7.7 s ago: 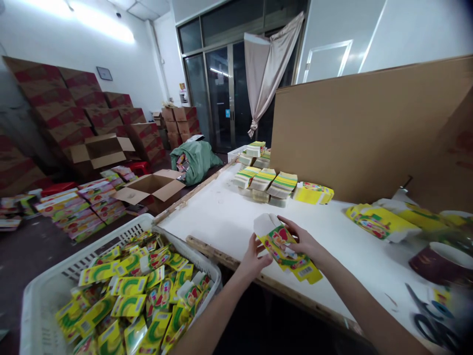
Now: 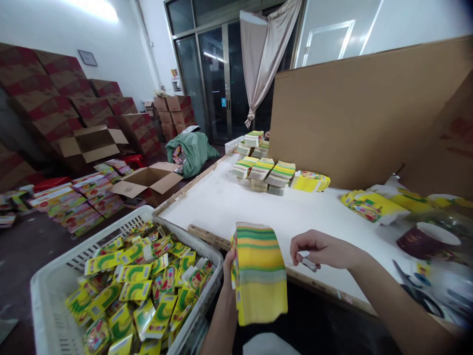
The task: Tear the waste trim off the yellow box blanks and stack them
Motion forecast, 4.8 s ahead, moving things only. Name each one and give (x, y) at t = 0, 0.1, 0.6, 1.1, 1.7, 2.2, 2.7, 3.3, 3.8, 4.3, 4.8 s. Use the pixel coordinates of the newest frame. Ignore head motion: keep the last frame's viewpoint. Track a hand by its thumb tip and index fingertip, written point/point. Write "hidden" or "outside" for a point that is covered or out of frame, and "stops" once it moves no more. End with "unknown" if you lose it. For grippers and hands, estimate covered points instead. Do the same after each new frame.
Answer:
stack of yellow box blanks: (259, 273) (259, 265) (246, 246) (244, 240) (248, 229) (257, 235) (262, 231) (257, 229) (257, 230) (260, 229) (268, 217)
small white tool: (308, 263) (303, 264) (288, 271) (281, 273) (302, 257) (306, 259) (316, 245) (304, 270) (307, 288) (310, 307) (313, 326)
left hand: (237, 248)/(258, 244) (239, 245)/(257, 242) (233, 238)/(240, 229) (232, 239)/(239, 230) (239, 226)/(244, 218) (251, 228)/(248, 222) (255, 224)/(250, 222) (251, 224)/(248, 223) (251, 224)/(249, 221) (254, 223)/(251, 222) (274, 226)/(268, 202)
right hand: (305, 265)/(294, 265) (297, 263)/(292, 263) (282, 269)/(282, 274) (289, 271)/(282, 274) (304, 244)/(299, 258) (312, 244)/(307, 252) (322, 232)/(318, 240) (306, 270)/(304, 276) (376, 349)/(368, 352) (352, 348)/(345, 346) (317, 328)/(302, 305)

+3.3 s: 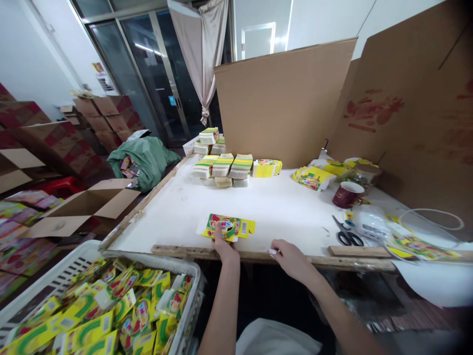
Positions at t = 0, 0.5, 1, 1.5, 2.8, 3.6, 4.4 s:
stack of yellow box blanks: (227, 228) (227, 229) (230, 227) (234, 213) (227, 227) (241, 244) (240, 222)
small white tool: (273, 251) (278, 266) (284, 281) (289, 297) hidden hidden hidden
left hand: (219, 225)/(218, 224) (219, 225)/(218, 222) (222, 223)/(220, 222) (242, 219)/(232, 198) (215, 211)/(211, 204) (226, 210)/(246, 227) (226, 215)/(238, 212)
right hand: (274, 251)/(274, 257) (334, 290)/(330, 295) (320, 297)/(315, 298) (292, 297)/(278, 282) (242, 235)/(229, 205) (260, 239)/(242, 231) (258, 217)/(254, 200)

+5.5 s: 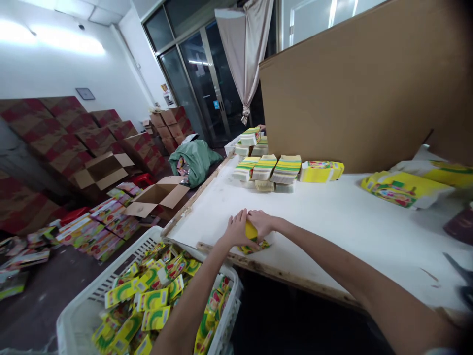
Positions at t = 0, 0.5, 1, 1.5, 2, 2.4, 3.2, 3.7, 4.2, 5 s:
small white tool: hidden hidden (274, 229) (275, 234) (275, 233) (275, 232) (275, 235) (275, 236) (283, 239) hidden
single yellow box blank: hidden hidden hidden hidden hidden hidden hidden (257, 244) (260, 257) (260, 257)
left hand: (259, 247)/(249, 207) (260, 245)/(251, 212) (259, 245)/(251, 213) (259, 245)/(251, 213) (259, 245)/(250, 213) (259, 244)/(250, 213) (258, 241)/(248, 213) (262, 230)/(248, 213) (264, 231)/(249, 214) unknown
right hand: (256, 241)/(241, 217) (277, 229)/(266, 212) (283, 235)/(271, 229) (278, 234)/(273, 234) (279, 232)/(274, 234) (280, 234)/(274, 233) (264, 246)/(262, 234) (279, 239)/(273, 237) (286, 239)/(276, 235) (277, 231)/(274, 232)

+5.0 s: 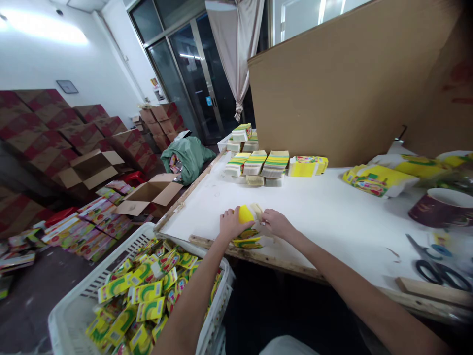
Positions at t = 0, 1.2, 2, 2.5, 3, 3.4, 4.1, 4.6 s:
small white tool: hidden (267, 226) hidden hidden (259, 222) (272, 239) hidden hidden
right hand: (265, 222)/(263, 223) (268, 230)/(265, 230) (266, 220)/(260, 220) (255, 220)/(259, 219) (256, 222)/(259, 223) (276, 240)/(269, 240) (265, 219)/(260, 220) (253, 222)/(256, 221)

